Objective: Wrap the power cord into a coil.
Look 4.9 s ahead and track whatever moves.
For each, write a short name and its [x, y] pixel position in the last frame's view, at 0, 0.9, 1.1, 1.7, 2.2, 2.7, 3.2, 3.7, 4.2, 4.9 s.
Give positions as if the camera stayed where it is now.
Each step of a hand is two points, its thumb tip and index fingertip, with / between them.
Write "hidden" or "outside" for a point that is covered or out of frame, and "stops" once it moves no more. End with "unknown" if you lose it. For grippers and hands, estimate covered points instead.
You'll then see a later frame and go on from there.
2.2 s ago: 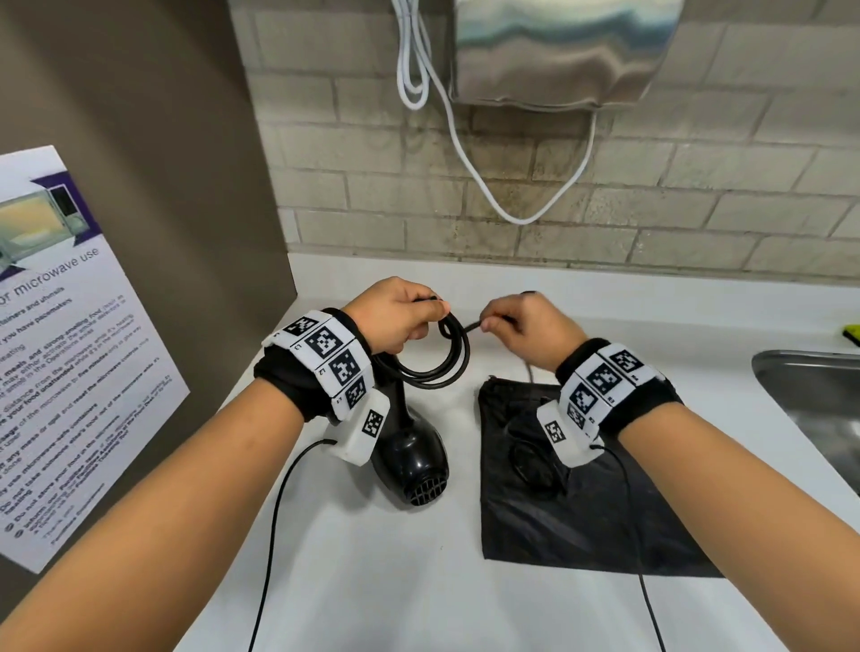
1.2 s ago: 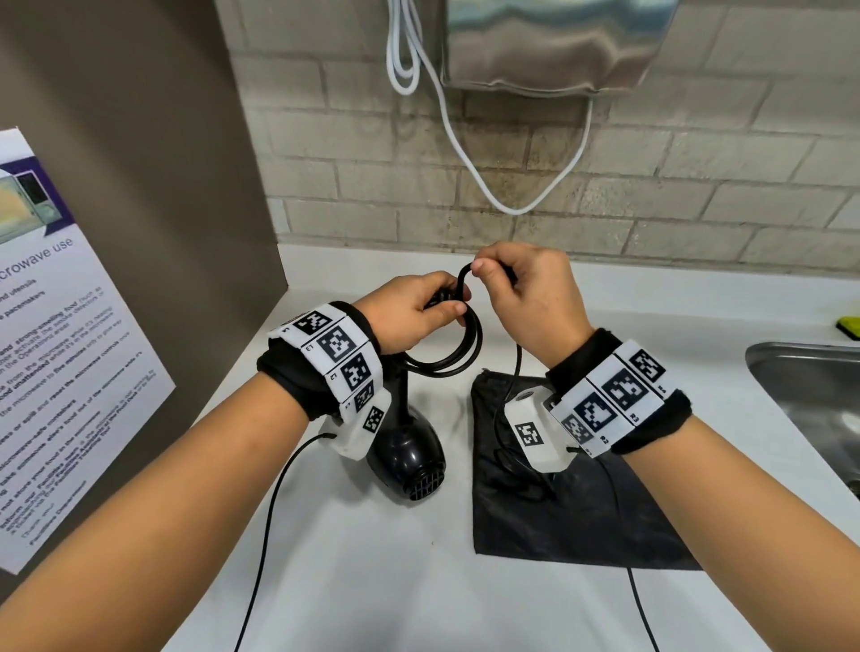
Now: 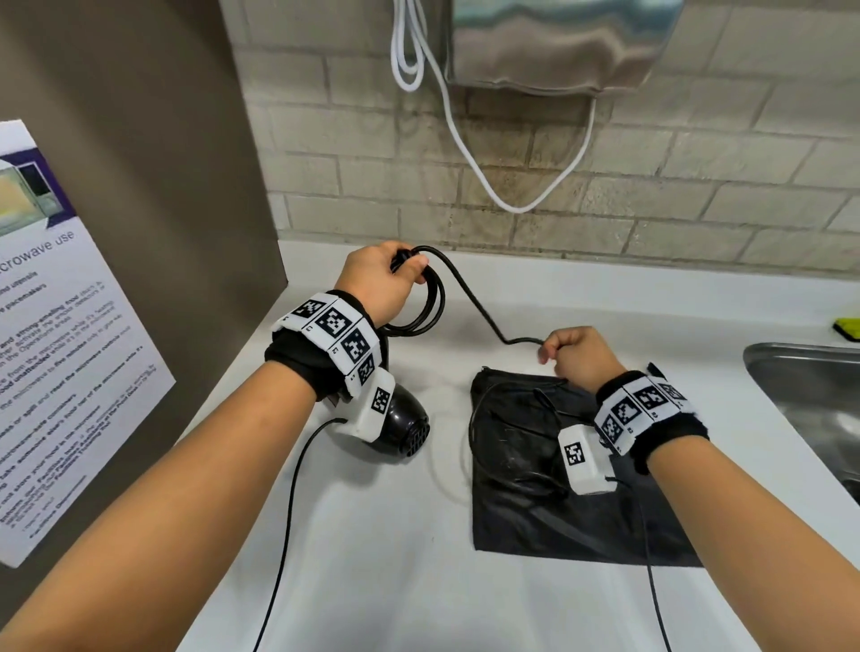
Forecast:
black hair dryer: [395, 414] [398, 421] [398, 419] [395, 417] [396, 415] [404, 424] [408, 431] [401, 420] stops
black power cord: [422, 296] [433, 310] [427, 309] [422, 317] [416, 311] [423, 319] [434, 325] [424, 322] [421, 323] [435, 325]
left hand: [419, 252]/[422, 256] [433, 264]/[434, 267] [424, 265]/[431, 269] [409, 257]/[418, 264] [407, 255]/[416, 256] [418, 256]/[428, 260] [438, 275]/[447, 271] [414, 263]/[424, 269] [404, 259]/[415, 262] [420, 268]/[432, 274]
right hand: [565, 362]/[546, 360] [602, 403]/[585, 401] [595, 355]/[575, 329] [449, 323]/[446, 305] [440, 323]/[434, 304] [418, 335]/[424, 315] [439, 309]/[431, 258] [553, 332]/[553, 336] [539, 363]/[535, 349] [559, 359]/[557, 365]

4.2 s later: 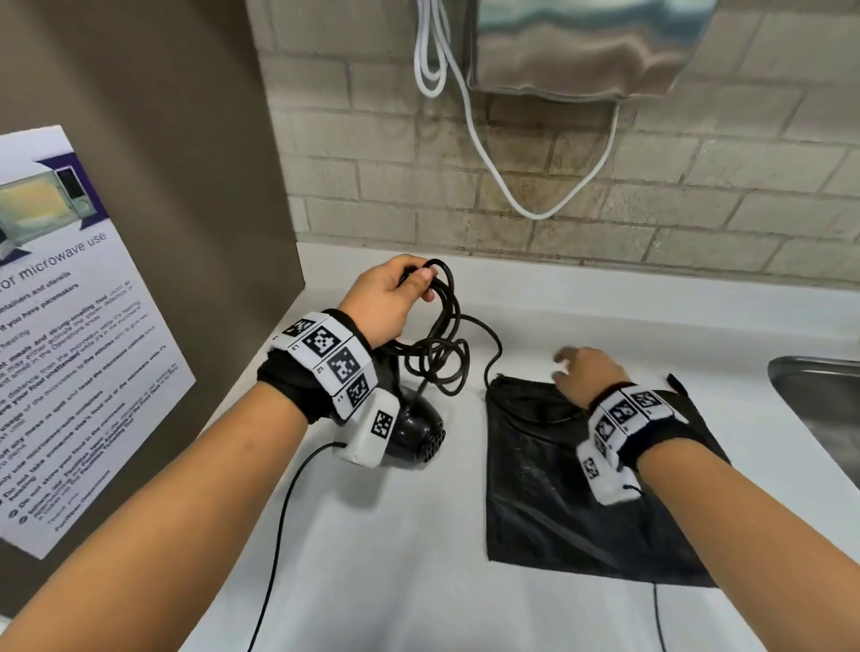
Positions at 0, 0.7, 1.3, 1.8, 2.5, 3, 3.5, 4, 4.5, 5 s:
black hair dryer: [411, 422] [414, 424] [426, 427] [430, 430] [429, 428] [427, 424] [424, 426] [422, 425] [425, 428] [417, 424]
black power cord: [439, 329] [452, 331] [470, 336] [480, 347] [473, 347] [464, 344] [465, 340] [457, 328] [467, 331] [460, 334]
left hand: [424, 265]/[435, 268] [440, 275]/[451, 281] [465, 279]/[475, 286] [478, 287]/[493, 294] [477, 297]/[492, 302] [466, 295]/[481, 311] [457, 280]/[471, 295] [453, 277]/[464, 278] [468, 286]/[482, 290] [445, 285]/[463, 279]
right hand: [556, 371]/[553, 357] [577, 368]/[575, 374] [510, 352]/[519, 299] [485, 307]/[482, 320] [565, 334]/[568, 347] [616, 368]/[622, 379] [509, 330]/[488, 323] [500, 311]/[494, 330] [535, 292]/[525, 304] [584, 354]/[582, 358]

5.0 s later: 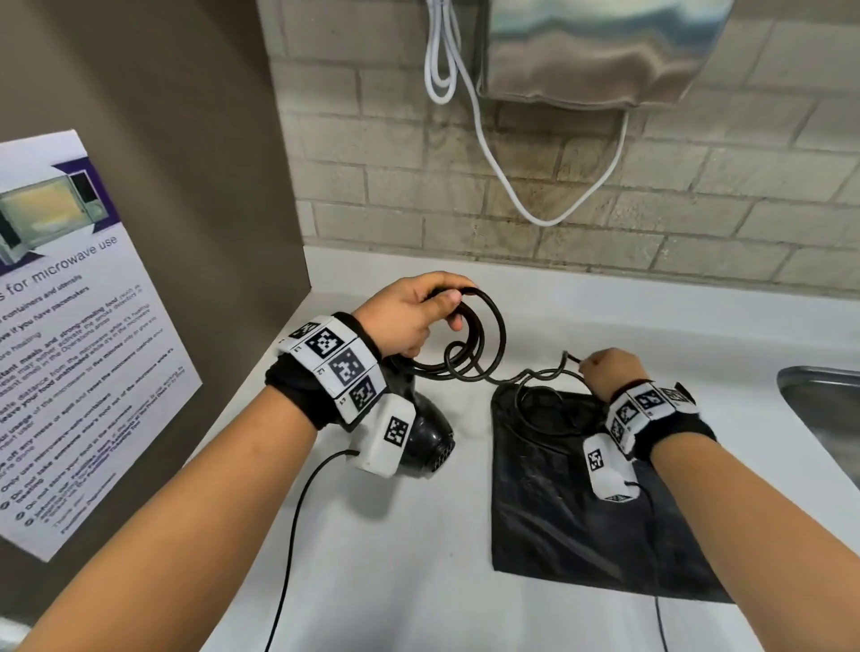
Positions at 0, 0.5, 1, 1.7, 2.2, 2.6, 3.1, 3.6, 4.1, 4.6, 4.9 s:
black power cord: [466, 340] [448, 333] [456, 334] [459, 337] [455, 342] [464, 348] [461, 341] [459, 342] [458, 338] [471, 344] [452, 325]
left hand: [453, 291]/[472, 286] [437, 280]/[452, 285] [449, 279]/[464, 284] [450, 281]/[463, 295] [460, 294]/[473, 299] [473, 294]/[483, 301] [465, 299]/[478, 291] [465, 292]/[472, 295] [467, 287]/[471, 306] [487, 298]/[479, 319] [457, 275]/[462, 286]
right hand: [591, 362]/[589, 366] [549, 339]/[500, 333] [463, 375]/[441, 363] [535, 343]/[522, 344] [476, 305]/[463, 290] [458, 322]/[480, 304] [459, 333]/[462, 329] [491, 267]/[485, 279] [514, 276]/[517, 270] [511, 292]/[472, 275] [523, 299]/[530, 299]

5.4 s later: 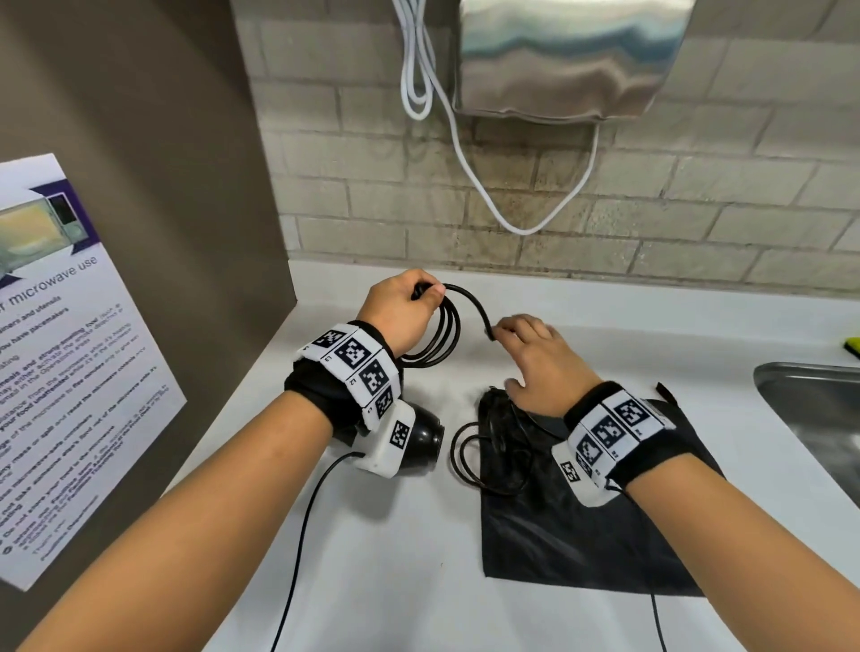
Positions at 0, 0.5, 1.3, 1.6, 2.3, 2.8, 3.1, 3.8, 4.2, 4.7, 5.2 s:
black power cord: [437, 329] [441, 335] [435, 345] [436, 342] [449, 343] [447, 340] [446, 335] [462, 353] [438, 342] [426, 349] [437, 353]
left hand: [437, 280]/[440, 287] [438, 277]/[446, 285] [450, 297]/[446, 294] [443, 290]/[442, 289] [448, 293]/[449, 291] [439, 292]/[449, 295] [430, 285]/[441, 290] [453, 300]/[465, 304] [422, 291]/[432, 298] [413, 293]/[424, 299] [423, 298]/[436, 305]
right hand: [507, 378]/[489, 326] [457, 329]/[460, 340] [448, 346]/[453, 349] [456, 349]/[439, 324] [583, 452]/[578, 433] [566, 362]/[550, 346] [495, 334]/[490, 322] [456, 333]/[436, 302] [518, 338]/[524, 347] [584, 399]/[572, 389] [472, 328]/[464, 329]

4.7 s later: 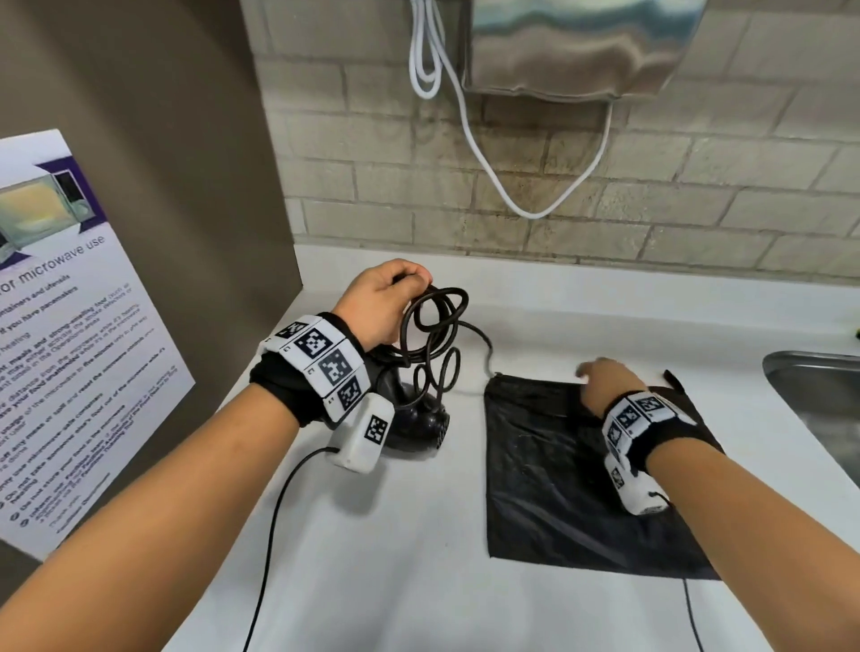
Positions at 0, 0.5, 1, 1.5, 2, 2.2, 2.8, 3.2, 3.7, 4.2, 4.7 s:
black hair dryer: [410, 417] [416, 419] [411, 414] [421, 417] [417, 445] [419, 445] stops
black power cord: [434, 332] [444, 337] [440, 332] [448, 335] [443, 326] [441, 321] [450, 325] [452, 325] [453, 333] [445, 329] [442, 334]
left hand: [421, 275]/[432, 281] [431, 280]/[444, 288] [432, 282]/[440, 293] [436, 274]/[449, 284] [426, 268]/[444, 284] [433, 266]/[444, 283] [439, 272]/[454, 283] [439, 271]/[456, 282] [452, 277]/[457, 289] [441, 278]/[449, 283] [436, 283]/[447, 288]
right hand: [591, 385]/[579, 375] [480, 312]/[471, 313] [611, 393]/[616, 396] [438, 355]/[421, 339] [430, 362]/[416, 360] [441, 337]/[435, 345] [480, 339]/[453, 309] [449, 345]/[438, 340] [515, 332]/[504, 346] [458, 360]/[435, 346] [450, 360]/[449, 377]

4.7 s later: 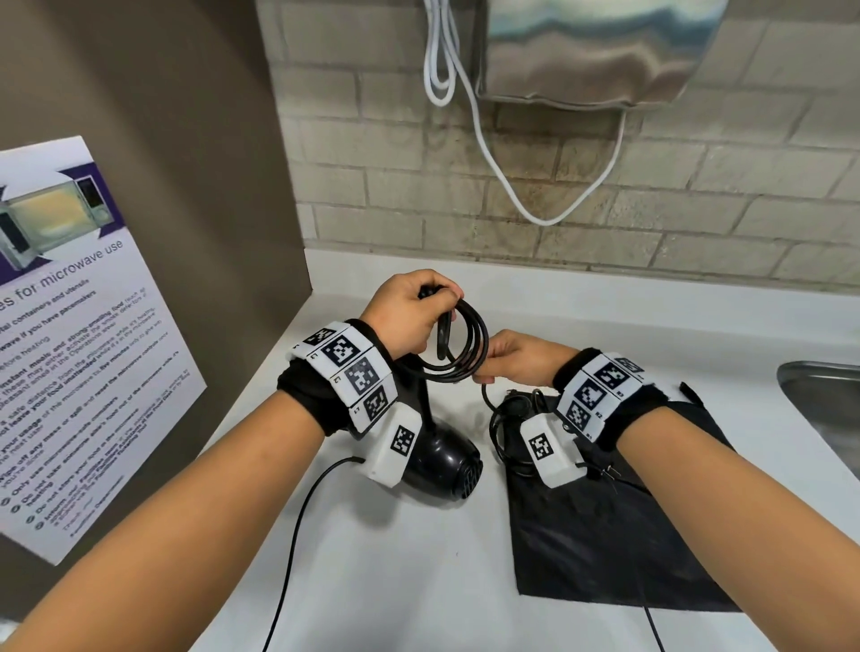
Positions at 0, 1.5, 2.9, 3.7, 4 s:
black power cord: [456, 341] [455, 352] [475, 349] [452, 334] [448, 338]
left hand: [450, 291]/[462, 296] [460, 309]/[473, 312] [487, 302]/[489, 312] [445, 279]/[459, 291] [457, 288]/[459, 298]
right hand: [462, 368]/[462, 385] [444, 365]/[420, 333] [490, 248]/[485, 264] [461, 330]/[465, 347] [457, 337]/[457, 341]

